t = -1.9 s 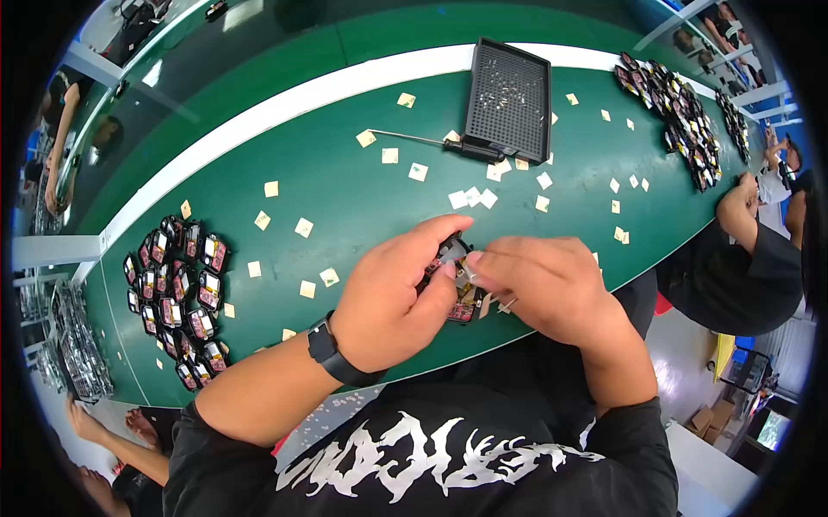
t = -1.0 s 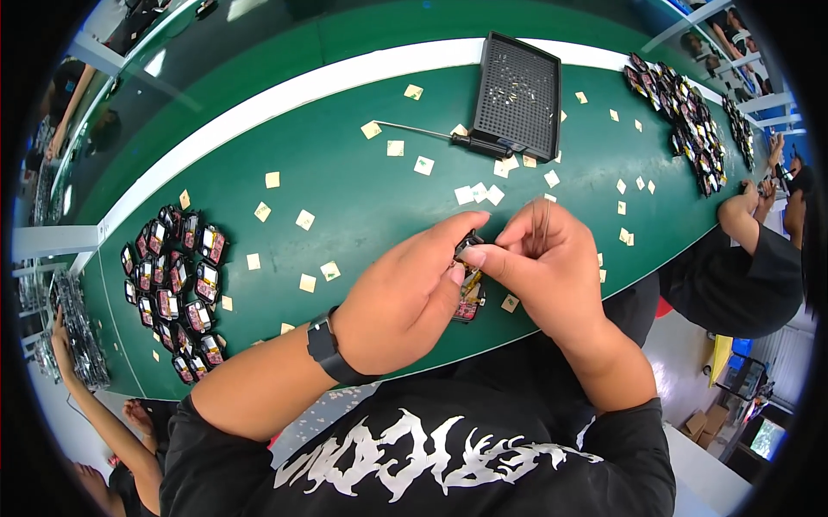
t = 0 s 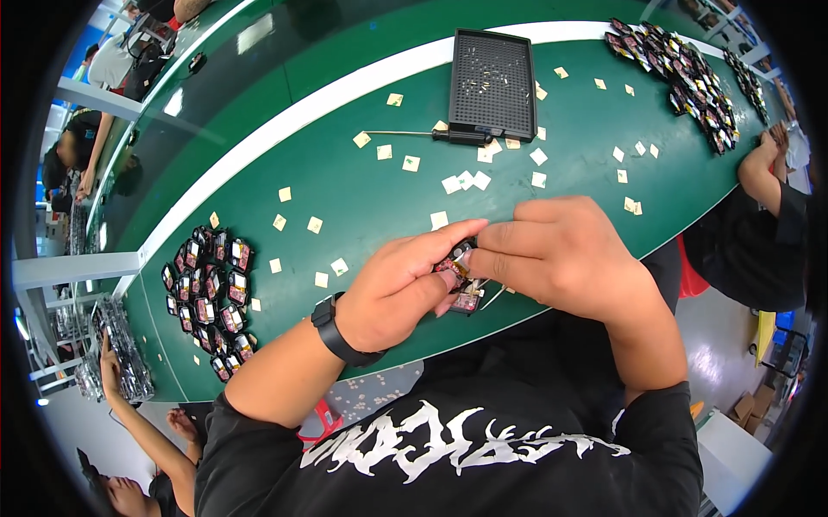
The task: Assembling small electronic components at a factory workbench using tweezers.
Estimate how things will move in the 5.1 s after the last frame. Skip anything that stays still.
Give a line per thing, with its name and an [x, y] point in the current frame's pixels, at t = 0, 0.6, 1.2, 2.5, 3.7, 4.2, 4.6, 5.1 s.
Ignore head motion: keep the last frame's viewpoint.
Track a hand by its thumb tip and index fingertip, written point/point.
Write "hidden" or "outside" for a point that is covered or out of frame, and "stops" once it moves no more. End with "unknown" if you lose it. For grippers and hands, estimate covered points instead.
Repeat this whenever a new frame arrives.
black watch casing with red circuit board: [457, 262] [408, 201] [176, 266] hidden hidden hidden hidden hidden
black watch casing with red circuit board: [466, 299] [466, 299] [462, 280] [494, 245] [452, 217] [454, 220] [461, 231] [470, 232]
metal tweezers: [492, 297] [522, 251] hidden hidden [525, 249] [519, 240] [497, 212] [515, 243]
left hand: [438, 280]/[480, 226] [413, 199]/[428, 173] [187, 269]/[174, 248] [455, 227]/[483, 207] [455, 230]/[462, 185] [455, 230]/[468, 195] [462, 244]/[479, 199] [460, 250]/[475, 194]
right hand: [507, 271]/[493, 259] [504, 288]/[505, 238] [462, 308]/[467, 255] [468, 285]/[502, 202] [491, 240]/[509, 235] [484, 244]/[508, 241] [478, 233]/[483, 212] [491, 248]/[501, 238]

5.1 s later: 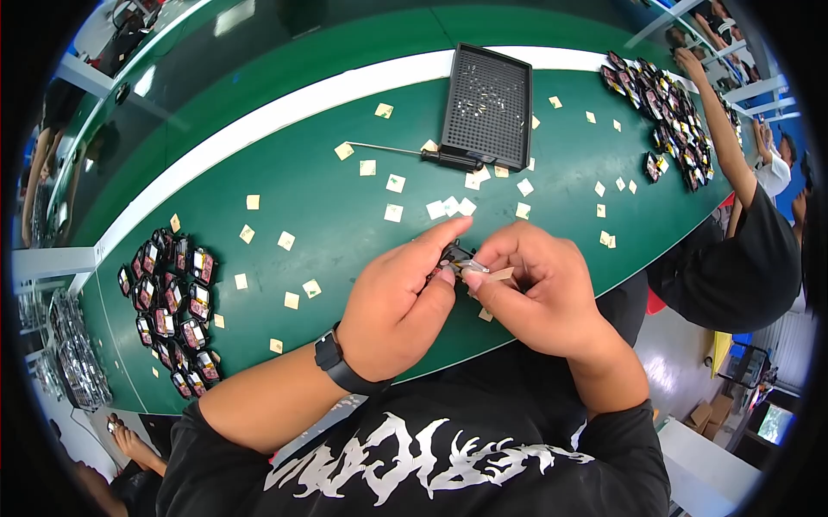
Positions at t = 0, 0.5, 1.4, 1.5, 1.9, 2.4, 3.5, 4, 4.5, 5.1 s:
black watch casing with red circuit board: [454, 262] [459, 263] [436, 251] [432, 250] [441, 251] [411, 251] [390, 246] [379, 239] [384, 248] [390, 254]
black watch casing with red circuit board: [656, 165] [656, 165] [656, 165] [656, 165] [650, 166] [650, 176] [654, 177] [468, 279] [464, 270] [464, 270]
metal tweezers: [498, 275] [507, 266] hidden hidden hidden hidden hidden hidden [516, 272] [506, 246]
left hand: [441, 278]/[460, 221] [447, 287]/[464, 212] [443, 266]/[446, 208] [441, 264]/[444, 206] [447, 274]/[456, 210] [414, 263]/[418, 212] [372, 275]/[397, 219] [377, 255]/[391, 201] [377, 258]/[397, 211] [382, 269]/[401, 216]
right hand: [474, 279]/[485, 269] [476, 271]/[474, 260] [631, 182]/[634, 173] [649, 176]/[659, 165] [643, 164]/[660, 149] [638, 172]/[654, 155] [636, 176]/[651, 156] [465, 307]/[462, 271] [486, 281]/[510, 274] [485, 245]/[471, 208]

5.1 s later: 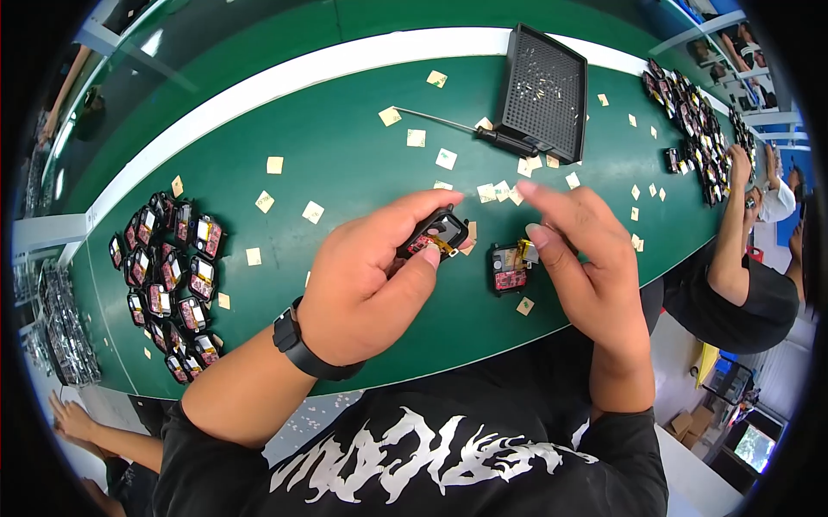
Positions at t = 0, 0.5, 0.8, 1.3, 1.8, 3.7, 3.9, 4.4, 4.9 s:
black watch casing with red circuit board: [436, 237] [443, 245] [448, 259] [453, 273] [440, 280] [445, 275] stops
metal tweezers: [559, 240] [494, 284] [490, 267] [471, 290] [453, 297] [465, 297] [465, 294] [462, 295] [472, 291]
left hand: [426, 252]/[451, 196] [416, 240]/[455, 202] [428, 247]/[461, 215] [436, 248]/[461, 232] [428, 239]/[448, 239] [442, 306]/[459, 233] [438, 300]/[456, 229] [410, 314]/[462, 236] [419, 292]/[465, 238]
right hand: [536, 236]/[527, 196] [521, 293]/[500, 254] [524, 287]/[516, 258] [506, 302]/[496, 278] [497, 324]/[486, 291] [494, 305]/[493, 285] [487, 303]/[490, 285] [489, 305]/[492, 287] [511, 326]/[501, 270]

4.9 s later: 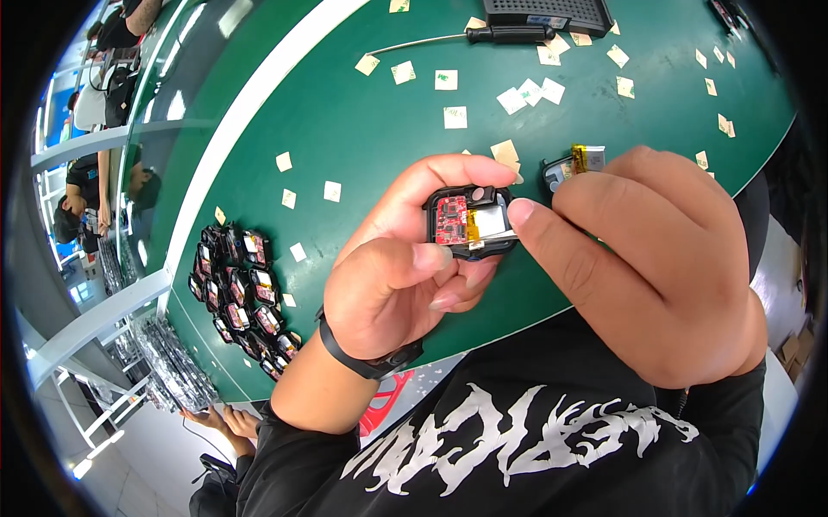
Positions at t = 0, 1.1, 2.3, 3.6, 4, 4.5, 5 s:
metal tweezers: [507, 237] [502, 235] [512, 237] [508, 242] [516, 254] [528, 241] [522, 243]
left hand: [432, 255]/[496, 166] [431, 245]/[500, 172] [441, 247]/[494, 167] [462, 262]/[493, 164] [458, 280]/[499, 170] [455, 295]/[508, 183] [450, 279]/[502, 177]
right hand: [577, 272]/[533, 199] [570, 267]/[544, 200] [577, 269]/[550, 214] [562, 281]/[538, 231] [571, 277]/[553, 236] [588, 264]/[575, 219] [571, 247]/[571, 232]

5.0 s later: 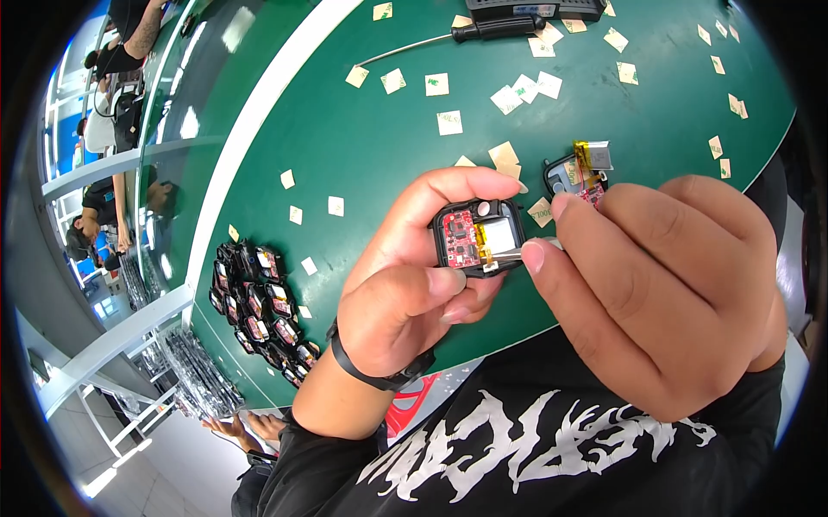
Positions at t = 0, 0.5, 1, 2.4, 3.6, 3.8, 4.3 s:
black watch casing with red circuit board: [477, 237] [476, 235] [472, 233] [474, 235] [487, 249] stops
metal tweezers: [520, 253] [524, 254] [519, 247] [521, 258] [550, 241] [542, 260] [534, 270]
left hand: [445, 294]/[501, 181] [443, 293]/[501, 181] [442, 279]/[499, 176] [452, 284]/[492, 175] [445, 321]/[512, 197] [451, 305]/[503, 194] [446, 325]/[508, 199]
right hand: [575, 254]/[569, 240] [565, 256]/[550, 237] [570, 253]/[541, 221] [572, 283]/[550, 246] [603, 250]/[602, 230] [596, 264]/[588, 254] [599, 274]/[580, 271]

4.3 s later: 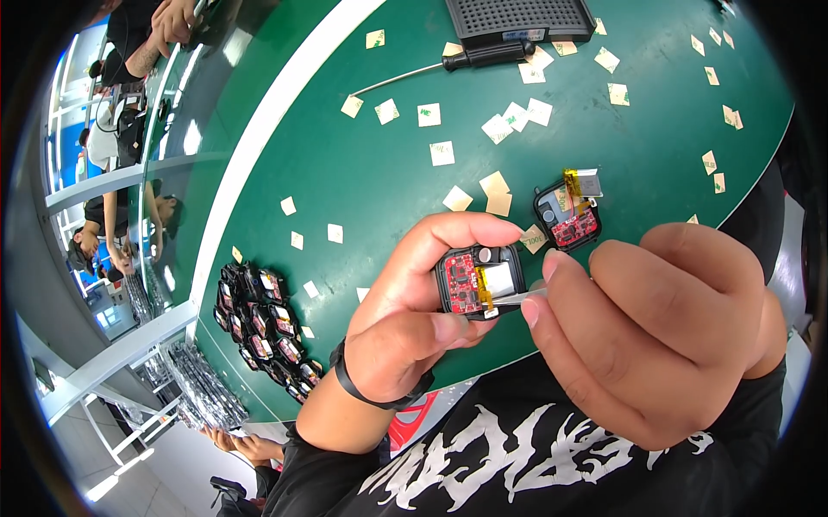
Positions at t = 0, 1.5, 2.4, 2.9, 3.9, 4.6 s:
black watch casing with red circuit board: [480, 280] [488, 296] stops
metal tweezers: [523, 297] [529, 307] [526, 318] stops
left hand: [439, 350]/[498, 228] [469, 343]/[494, 235] [458, 358]/[499, 242] [447, 361]/[502, 242] [443, 365]/[509, 248] [445, 364]/[512, 257]
right hand: [587, 300]/[566, 299] [580, 328]/[570, 294] [567, 343]/[563, 301] [560, 342]/[558, 294] [567, 337]/[553, 299] [574, 344]/[559, 303]

